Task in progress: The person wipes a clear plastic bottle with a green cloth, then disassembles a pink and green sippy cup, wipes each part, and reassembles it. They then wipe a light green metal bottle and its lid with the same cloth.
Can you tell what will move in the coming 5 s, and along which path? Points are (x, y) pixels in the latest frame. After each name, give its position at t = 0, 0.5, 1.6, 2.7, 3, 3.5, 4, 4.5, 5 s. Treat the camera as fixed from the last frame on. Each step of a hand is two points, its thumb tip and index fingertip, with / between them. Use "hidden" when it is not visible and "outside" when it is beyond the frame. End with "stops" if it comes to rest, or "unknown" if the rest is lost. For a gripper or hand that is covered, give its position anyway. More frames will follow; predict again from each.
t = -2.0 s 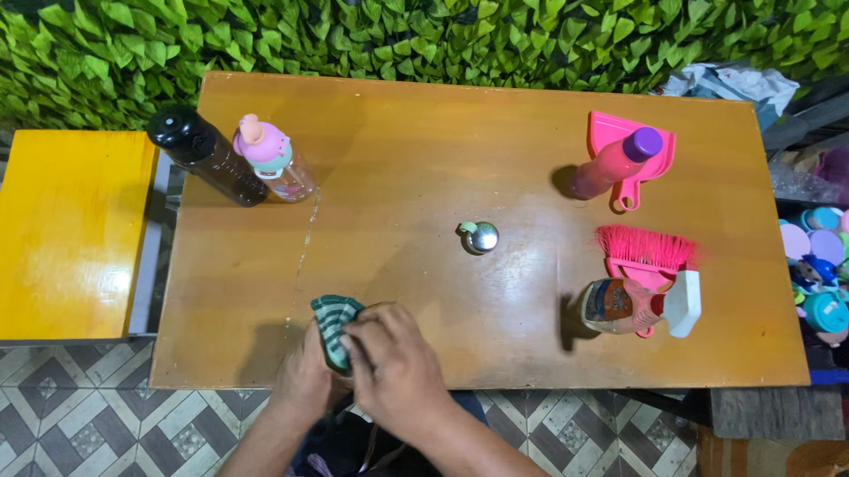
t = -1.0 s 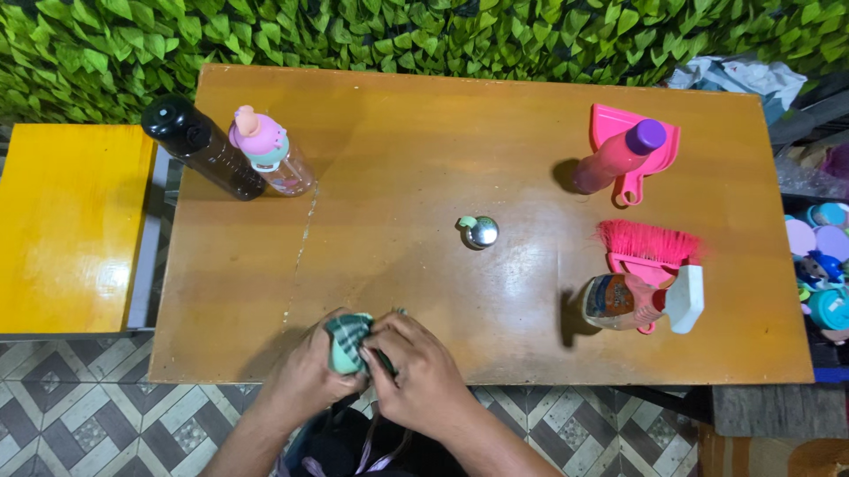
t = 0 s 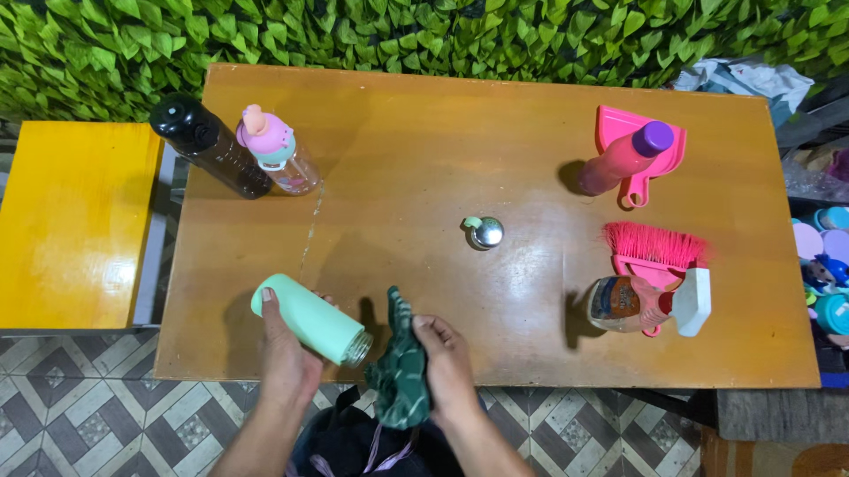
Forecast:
light green bottle: (312, 319) (310, 328) (308, 314) (320, 331) (337, 335) (362, 360) (353, 310) (361, 254) (360, 200)
dark green checked cloth: (399, 371) (366, 354) (364, 383) (368, 365) (381, 361) (411, 339) (417, 342) (362, 294) (363, 243)
left hand: (263, 297)/(301, 293) (264, 318)/(289, 307) (271, 295)/(294, 283) (282, 299)/(306, 304) (298, 309)/(313, 314) (356, 384)/(359, 367) (352, 346)/(349, 326) (354, 324)/(326, 283) (340, 339)/(327, 303)
right hand: (416, 316)/(404, 325) (375, 347)/(376, 331) (339, 370)/(332, 366) (368, 375)/(373, 355) (374, 358)/(374, 338) (405, 305)/(397, 307) (407, 299)/(419, 287) (352, 273)/(376, 241) (357, 226)/(380, 188)

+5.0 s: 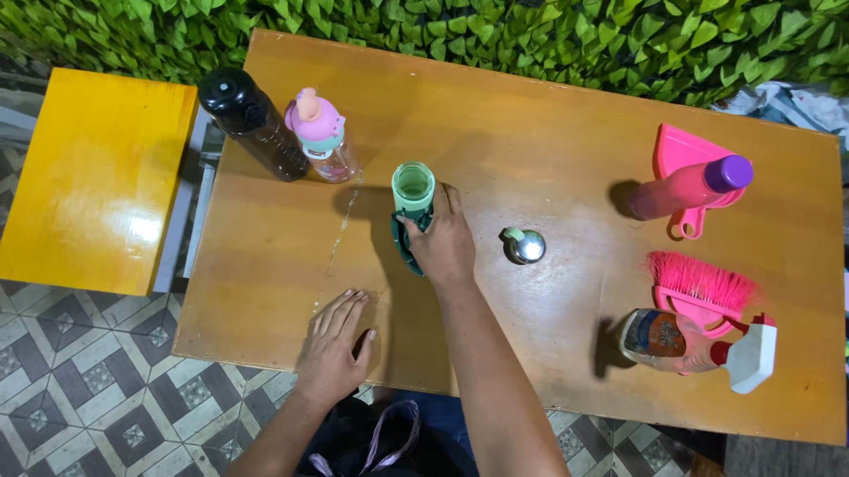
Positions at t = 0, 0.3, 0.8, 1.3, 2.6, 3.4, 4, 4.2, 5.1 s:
dark green checked cloth: (406, 238) (476, 291) (496, 281) (427, 362) (411, 334) (405, 352) (416, 366) (406, 358) (401, 367)
silver and green bottle lid: (527, 246) (527, 246) (504, 242) (391, 314) (394, 319) (393, 318) (390, 319) (391, 314) (389, 328)
left hand: (370, 333)/(360, 295) (370, 334)/(360, 296) (372, 333)/(362, 294) (371, 310)/(383, 301) (380, 320)/(387, 320) (375, 324)/(383, 318) (367, 311)/(384, 302) (370, 309)/(388, 301) (377, 322)/(396, 316)
right hand: (402, 220)/(431, 182) (477, 267)/(495, 255) (489, 265)/(519, 237) (413, 348)/(431, 312) (412, 306)/(429, 296) (404, 334)/(413, 323) (408, 335)/(413, 316) (399, 333)/(401, 326) (392, 346)/(400, 334)

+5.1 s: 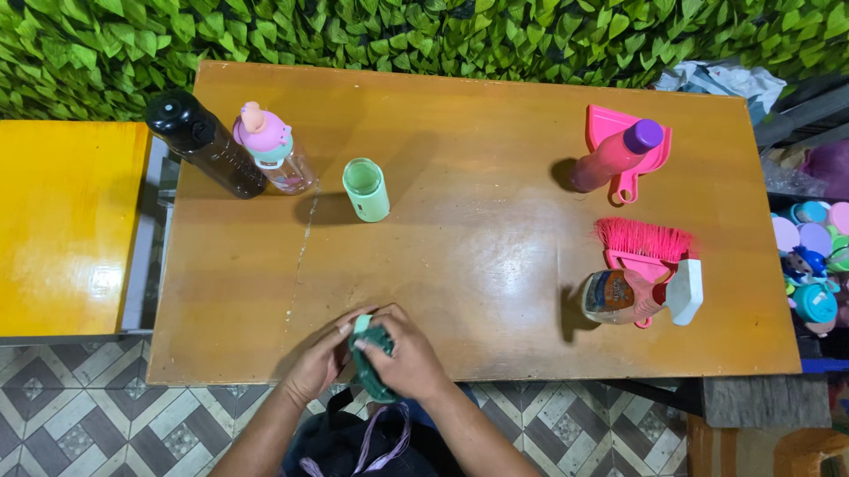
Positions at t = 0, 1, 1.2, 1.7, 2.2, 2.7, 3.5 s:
dark green checked cloth: (373, 360) (374, 345) (389, 361) (355, 335) (365, 376) (364, 370) (354, 344)
silver and green bottle lid: (361, 329) (353, 347) (356, 344) (345, 333) (356, 334) (352, 335) (341, 333)
left hand: (348, 325)/(367, 318) (340, 323)/(355, 355) (337, 318)/(364, 344) (331, 316)/(348, 328) (348, 333)/(346, 319) (339, 329)/(341, 321) (334, 330)/(332, 310)
right hand: (362, 342)/(368, 330) (369, 332)/(369, 313) (377, 344)/(370, 331) (356, 337)/(366, 320) (374, 377)/(355, 343) (381, 379)/(360, 346) (361, 371)/(347, 335)

